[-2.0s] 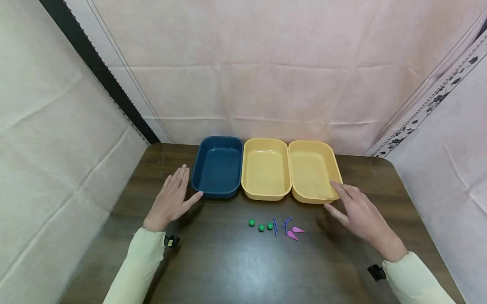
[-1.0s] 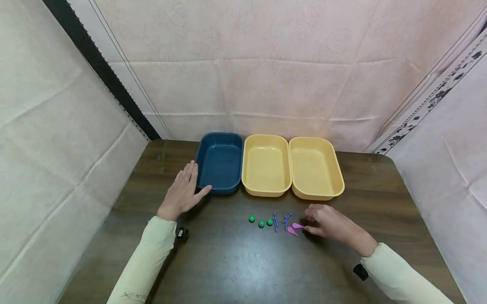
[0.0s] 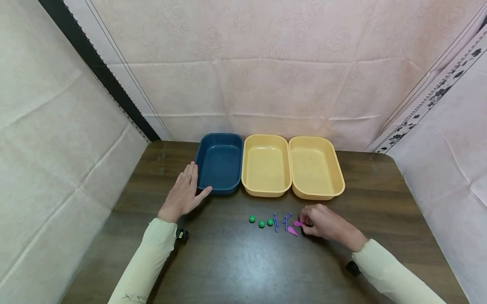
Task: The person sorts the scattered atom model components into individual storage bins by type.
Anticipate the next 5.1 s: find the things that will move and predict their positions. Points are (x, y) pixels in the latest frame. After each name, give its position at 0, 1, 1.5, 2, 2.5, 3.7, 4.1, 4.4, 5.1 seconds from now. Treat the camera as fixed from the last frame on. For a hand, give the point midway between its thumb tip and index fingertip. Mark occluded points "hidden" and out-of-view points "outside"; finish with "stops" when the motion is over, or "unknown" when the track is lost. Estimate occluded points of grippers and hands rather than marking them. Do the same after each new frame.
pink teardrop-shaped model piece: (298, 224) (297, 204) (286, 184) (267, 172) (248, 164) (229, 179) stops
right hand: (301, 226) (301, 208) (290, 187) (272, 175) (251, 166) (233, 165) (252, 168) (271, 175) (296, 210)

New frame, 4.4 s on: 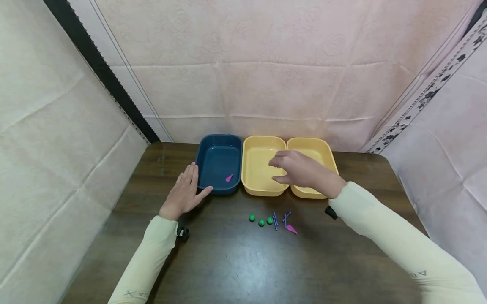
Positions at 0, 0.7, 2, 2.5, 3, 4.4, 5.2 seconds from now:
pink teardrop-shaped model piece: (291, 229) (291, 229) (291, 228) (295, 228) (295, 220) (259, 182) (231, 171)
right hand: (270, 174) (295, 207) (295, 232) (298, 230) (299, 223) (263, 184) (233, 172)

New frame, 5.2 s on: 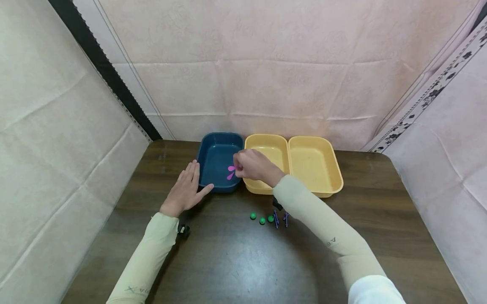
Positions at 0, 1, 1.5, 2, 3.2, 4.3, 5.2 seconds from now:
pink teardrop-shaped model piece: (232, 169) (220, 181) stops
purple connector rod: (286, 220) (286, 220) (286, 220) (286, 220) (285, 219) (288, 209) (280, 176)
right hand: (234, 171) (247, 166) (276, 184) (290, 206) (286, 219) (295, 205) (287, 174)

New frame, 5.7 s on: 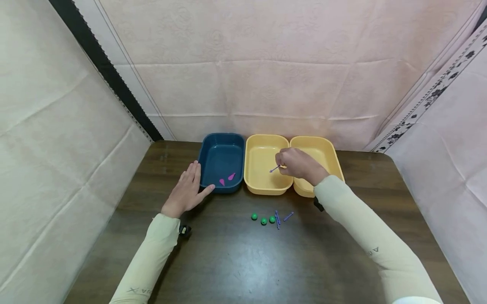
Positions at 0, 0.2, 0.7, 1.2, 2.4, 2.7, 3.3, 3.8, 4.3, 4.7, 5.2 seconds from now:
purple connector rod: (289, 216) (289, 216) (289, 216) (289, 216) (289, 217) (288, 216) (292, 211) (292, 198) (286, 182) (278, 175) (274, 171)
right hand: (280, 168) (278, 168) (281, 164) (292, 181) (290, 215) (292, 217) (296, 213) (297, 200) (291, 184) (284, 177) (279, 172)

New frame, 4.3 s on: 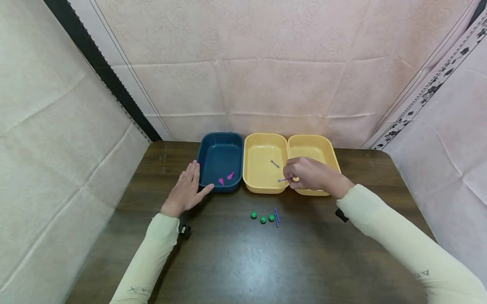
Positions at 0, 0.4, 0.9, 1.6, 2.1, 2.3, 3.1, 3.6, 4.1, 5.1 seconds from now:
purple connector rod: (283, 180) (276, 173) (271, 169) (271, 178) (271, 178) (271, 178) (271, 178) hidden hidden hidden
purple connector rod: (277, 215) (277, 215) (277, 215) (277, 215) (277, 215) (277, 215) (277, 215) (276, 213) (277, 211) (286, 189)
right hand: (289, 182) (282, 175) (277, 171) (280, 172) (286, 193) (288, 203) (279, 218) (279, 217) (282, 212) (290, 190)

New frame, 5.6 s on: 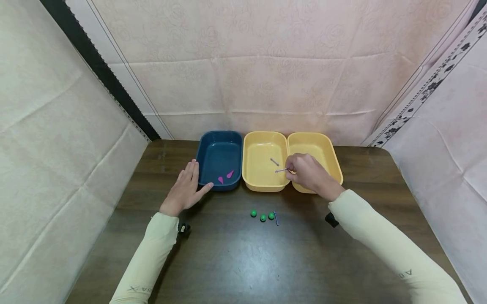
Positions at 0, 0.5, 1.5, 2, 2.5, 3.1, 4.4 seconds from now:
purple connector rod: (281, 171) (271, 164) (278, 170) stops
purple connector rod: (276, 219) (276, 219) (276, 219) (276, 219) (276, 218) (276, 213) (282, 179)
right hand: (287, 171) (276, 165) (288, 192) (284, 216) (277, 226) (279, 219) (288, 183)

